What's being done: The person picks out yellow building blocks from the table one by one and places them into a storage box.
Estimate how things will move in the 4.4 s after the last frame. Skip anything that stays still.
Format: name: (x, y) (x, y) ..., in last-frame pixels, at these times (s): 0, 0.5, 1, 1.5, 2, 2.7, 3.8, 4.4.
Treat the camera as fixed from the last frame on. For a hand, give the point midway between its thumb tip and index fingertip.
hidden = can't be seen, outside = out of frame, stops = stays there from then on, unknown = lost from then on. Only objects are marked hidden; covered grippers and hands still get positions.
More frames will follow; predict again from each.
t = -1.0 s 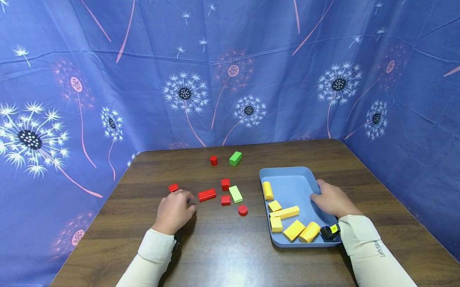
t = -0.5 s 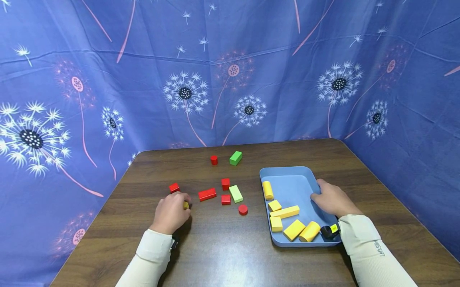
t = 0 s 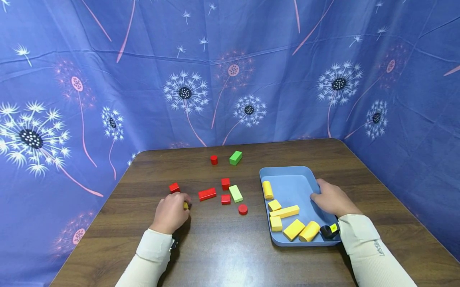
small yellow block: (185, 206) (186, 205) (190, 198) (194, 195) (209, 190) (237, 181) (256, 180) (270, 186)
left hand: (191, 208) (191, 208) (196, 200) (204, 199) (216, 192) (240, 182) (264, 182) (274, 190)

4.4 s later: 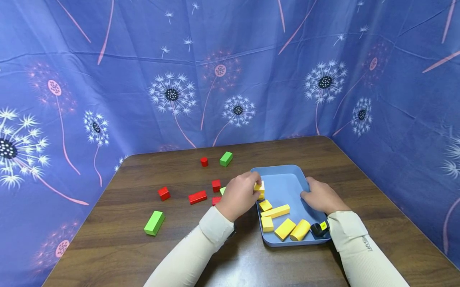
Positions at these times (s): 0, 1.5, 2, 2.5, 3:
small yellow block: (259, 187) (268, 195) (270, 197) stops
left hand: (264, 190) (270, 197) stops

